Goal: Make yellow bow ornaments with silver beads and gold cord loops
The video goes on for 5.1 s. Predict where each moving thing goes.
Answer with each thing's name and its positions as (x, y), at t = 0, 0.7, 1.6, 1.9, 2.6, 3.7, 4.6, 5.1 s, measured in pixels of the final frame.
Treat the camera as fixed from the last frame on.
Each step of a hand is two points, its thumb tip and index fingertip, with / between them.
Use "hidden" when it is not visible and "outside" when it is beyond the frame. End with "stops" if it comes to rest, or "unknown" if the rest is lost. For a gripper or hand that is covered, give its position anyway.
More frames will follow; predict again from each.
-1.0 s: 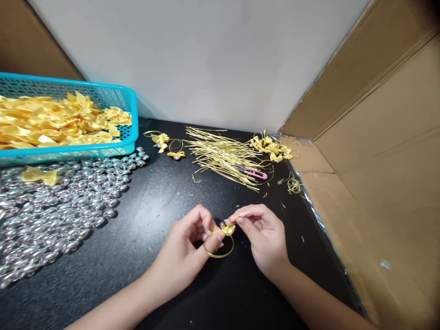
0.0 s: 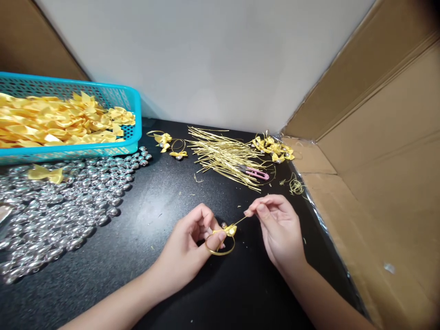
yellow bow ornament with gold loop: (225, 236) (225, 235) (226, 236) (226, 236) (226, 242) (227, 244) (227, 248) (222, 232)
thin gold cord strand: (240, 220) (243, 218) (240, 232) (236, 236) (238, 233) hidden (238, 236) (223, 203)
left hand: (226, 231)/(207, 234) (227, 229)/(206, 233) (228, 233)/(225, 235) (228, 234)/(225, 237) (228, 237)/(222, 235) (230, 240)/(232, 234) (231, 238)/(230, 239) (225, 226)/(218, 227)
right hand: (259, 204)/(263, 203) (264, 199)/(267, 199) (250, 210)/(247, 216) (251, 217)/(247, 228) (256, 203)/(260, 211) (255, 210)/(254, 223) (259, 206)/(260, 217) (227, 179)/(227, 184)

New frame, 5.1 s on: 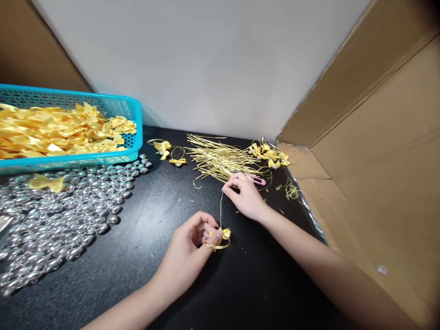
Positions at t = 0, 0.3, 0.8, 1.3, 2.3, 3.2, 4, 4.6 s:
pink thread snips: (256, 180) (248, 176) (245, 194) (240, 226) (243, 237) (253, 206) (242, 240) (241, 240)
thin gold cord strand: (221, 209) (222, 222) (230, 214) (237, 207) (233, 210) hidden hidden hidden
left hand: (223, 232)/(216, 233) (221, 234)/(222, 231) (222, 243)/(228, 233) (218, 240)/(224, 230) (216, 237)/(221, 230) (215, 235)/(215, 231) (212, 238)/(210, 241) (211, 239)/(210, 243)
right hand: (224, 185)/(225, 190) (241, 178)/(243, 176) (246, 175)/(249, 178) (236, 231)/(240, 229) (240, 243)/(242, 244) (250, 204)/(250, 202) (231, 246)/(233, 248) (230, 246)/(232, 248)

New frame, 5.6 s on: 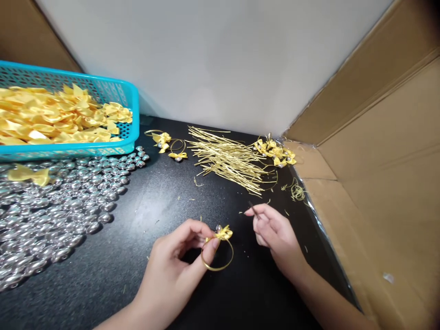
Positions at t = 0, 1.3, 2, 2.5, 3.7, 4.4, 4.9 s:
yellow bow ornament with gold loop: (219, 243) (210, 241) (214, 248) (219, 252) (220, 253) (204, 249) hidden
pink thread snips: (256, 214) (266, 234) (257, 213) (235, 251) (235, 251) (236, 197) (234, 197)
thin gold cord strand: hidden (229, 229) (232, 225) (224, 208) (223, 208) (221, 200) (215, 209)
left hand: (216, 243)/(213, 247) (210, 241)/(205, 247) (215, 244)/(211, 252) (218, 250)/(210, 259) (218, 252)/(209, 263) (204, 244)/(197, 253) unknown
right hand: (249, 222)/(247, 223) (251, 226)/(261, 243) (253, 215)/(254, 217) (231, 254)/(246, 268) (228, 250)/(245, 267) (232, 204)/(232, 200) (238, 201)/(237, 203)

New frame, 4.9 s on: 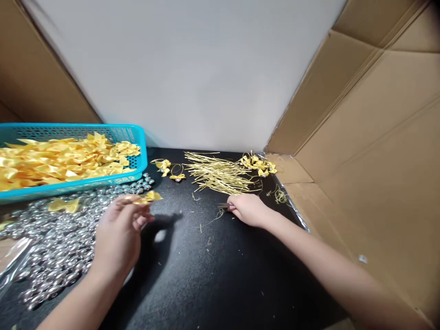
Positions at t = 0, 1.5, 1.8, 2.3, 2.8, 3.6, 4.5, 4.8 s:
pink thread snips: (228, 206) hidden hidden hidden hidden hidden (241, 190) (241, 190)
thin gold cord strand: (213, 219) (222, 212) stops
right hand: (231, 209)/(231, 211) (226, 172)/(231, 191) (231, 173)/(232, 193) (235, 179)/(233, 197) (232, 174)/(237, 196) (225, 172)/(229, 188) (245, 186)/(245, 185) (225, 220)/(226, 215)

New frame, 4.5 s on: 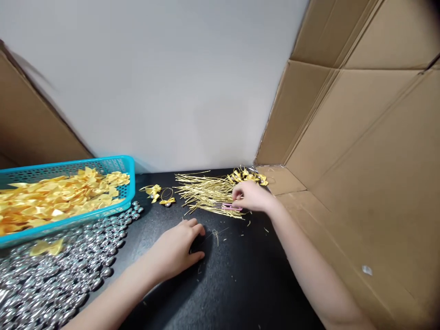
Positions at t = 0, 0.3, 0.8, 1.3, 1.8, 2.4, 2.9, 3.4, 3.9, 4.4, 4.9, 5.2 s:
thin gold cord strand: (216, 235) (214, 238) (213, 237) (209, 235) (197, 243) (199, 237) (199, 232) (201, 220) (202, 239) (206, 241) (201, 241) (214, 238)
left hand: (199, 253)/(203, 242) (208, 237)/(207, 240) (204, 243)/(201, 243) (204, 240)/(203, 229) (206, 231)/(208, 220) (199, 232)/(201, 223) (194, 239)/(194, 233) (177, 229)/(177, 222) (172, 229)/(171, 220) (179, 237)/(179, 228) (200, 244)/(202, 233) (197, 255)/(200, 235)
right hand: (234, 204)/(234, 203) (217, 243)/(217, 237) (220, 235)/(221, 229) (215, 234)/(214, 223) (201, 236)/(199, 223) (192, 228)/(193, 219) (216, 211)/(213, 206) (231, 204)/(227, 199) (228, 206)/(225, 200) (226, 208)/(223, 202) (205, 222)/(202, 218) (223, 211)/(220, 205)

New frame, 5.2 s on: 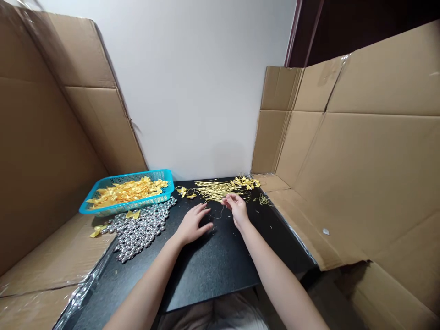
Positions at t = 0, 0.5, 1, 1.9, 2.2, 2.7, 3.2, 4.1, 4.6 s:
left hand: (212, 222)/(214, 212) (244, 216)/(247, 204) (268, 208)/(266, 193) (268, 204)/(263, 192) (246, 208)/(247, 203) (229, 214)/(229, 210) (207, 212)/(207, 209) (195, 211)/(197, 208) (198, 208)/(200, 205)
right hand: (227, 194)/(225, 192) (257, 187)/(256, 185) (293, 192)/(290, 191) (278, 194)/(275, 192) (252, 201)/(248, 202) (225, 212)/(223, 209) (206, 214)/(206, 210) (211, 209)/(210, 206) (211, 210)/(210, 206)

